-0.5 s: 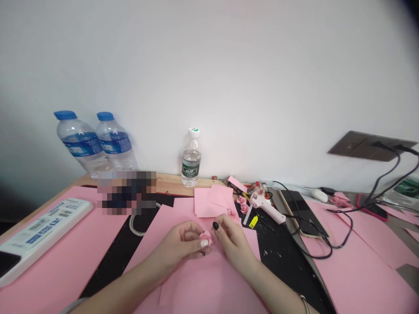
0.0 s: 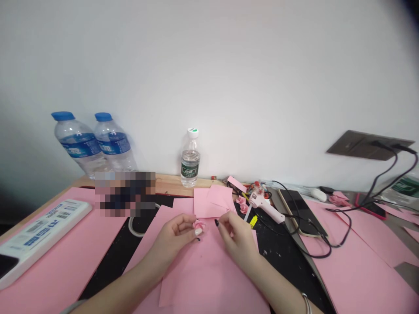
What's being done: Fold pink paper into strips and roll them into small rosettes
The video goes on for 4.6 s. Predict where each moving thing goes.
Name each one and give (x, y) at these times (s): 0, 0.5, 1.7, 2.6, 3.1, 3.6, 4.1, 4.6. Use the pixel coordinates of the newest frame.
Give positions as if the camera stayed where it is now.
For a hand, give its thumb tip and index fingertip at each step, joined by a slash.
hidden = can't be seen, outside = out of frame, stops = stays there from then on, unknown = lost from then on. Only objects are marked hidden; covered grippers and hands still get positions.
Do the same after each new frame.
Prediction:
small pink paper rosette: (199, 227) (195, 219) (195, 218) (196, 224) (197, 225) (199, 231) stops
pale pink hot glue gun with colorful bands: (263, 201) (260, 199) (246, 204) (240, 206) (238, 212) (231, 221) stops
left hand: (203, 228)/(200, 225) (197, 221)/(196, 218) (195, 216)/(195, 214) (199, 226)/(198, 217) (200, 229)/(198, 221) (202, 236)/(200, 230) (202, 236)/(202, 232) (204, 235)/(202, 226)
right hand: (223, 222)/(221, 227) (263, 206)/(267, 197) (240, 210)/(243, 212) (233, 215)/(233, 207) (232, 225)/(231, 216) (230, 233)/(224, 226) stops

